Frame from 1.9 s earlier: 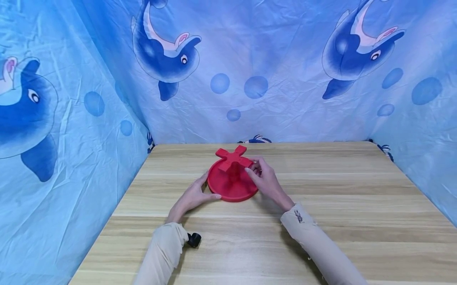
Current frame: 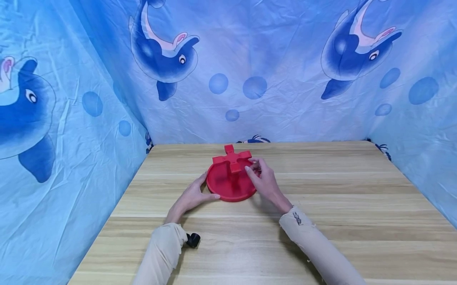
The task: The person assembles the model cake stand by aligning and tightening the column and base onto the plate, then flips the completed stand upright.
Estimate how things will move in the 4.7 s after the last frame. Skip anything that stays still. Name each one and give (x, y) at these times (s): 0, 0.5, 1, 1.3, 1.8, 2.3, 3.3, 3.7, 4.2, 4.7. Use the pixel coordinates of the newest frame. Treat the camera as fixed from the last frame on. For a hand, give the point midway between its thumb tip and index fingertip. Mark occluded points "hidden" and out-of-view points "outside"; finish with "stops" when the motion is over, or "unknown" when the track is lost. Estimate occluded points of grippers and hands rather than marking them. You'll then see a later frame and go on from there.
right hand: (244, 165) (245, 157) (245, 155) (244, 155) (244, 159) (244, 161) (243, 166) (242, 167) (247, 164) (253, 179)

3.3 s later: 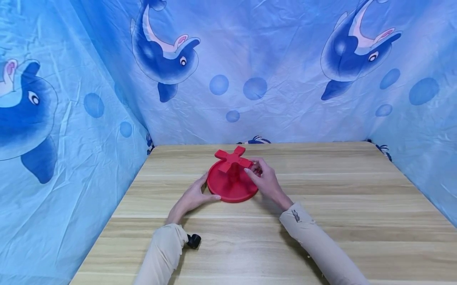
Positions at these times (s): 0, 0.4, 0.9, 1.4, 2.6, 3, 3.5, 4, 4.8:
red round cake stand plate: (233, 184) (233, 184) (233, 184) (233, 184) (235, 181) (240, 175) (245, 167) (250, 164) (249, 168)
red cross-shaped stand base: (233, 158) (233, 158) (233, 158) (232, 158) (234, 154) (237, 145) (240, 138) (247, 139) hidden
left hand: (213, 184) (213, 184) (212, 184) (208, 184) (210, 182) (212, 176) (216, 171) (220, 163) (218, 163)
right hand: (243, 166) (243, 168) (248, 165) (254, 179) (255, 178) (261, 171) (268, 161) (271, 157) (271, 156)

